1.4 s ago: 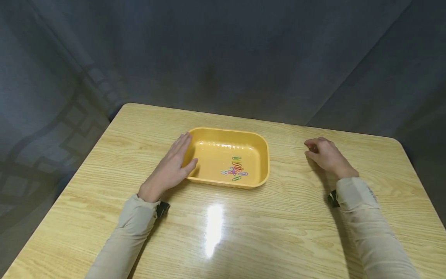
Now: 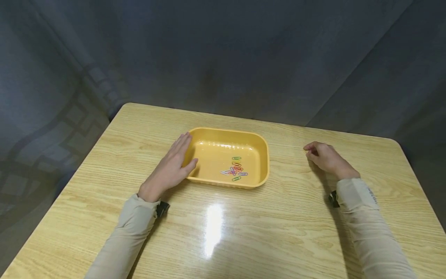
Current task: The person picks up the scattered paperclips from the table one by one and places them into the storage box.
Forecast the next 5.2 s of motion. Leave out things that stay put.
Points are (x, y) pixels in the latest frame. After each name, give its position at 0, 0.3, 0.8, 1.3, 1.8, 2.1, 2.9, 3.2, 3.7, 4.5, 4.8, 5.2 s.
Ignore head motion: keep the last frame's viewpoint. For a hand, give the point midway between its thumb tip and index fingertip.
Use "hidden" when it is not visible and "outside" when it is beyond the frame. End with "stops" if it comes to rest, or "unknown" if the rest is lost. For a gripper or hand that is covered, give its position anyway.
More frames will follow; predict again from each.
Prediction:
yellow paperclip: hidden (305, 154) (304, 154) (303, 157) (298, 156) (294, 155) (281, 152) (272, 151) (260, 151) (237, 157) (231, 160) (227, 163)
right hand: (310, 152) (309, 154) (309, 156) (307, 158) (304, 158) (301, 156) (283, 154) (275, 154) (264, 153) (241, 160) (234, 164) (229, 166)

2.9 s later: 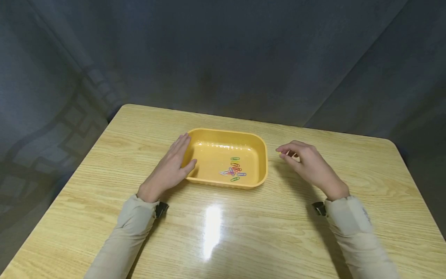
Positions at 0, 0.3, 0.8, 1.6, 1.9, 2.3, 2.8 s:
yellow paperclip: (279, 153) (270, 151) (259, 151) (235, 157) (230, 161) (226, 164) (224, 167)
right hand: (282, 155) (273, 154) (262, 153) (239, 160) (233, 164) (228, 167) (226, 168)

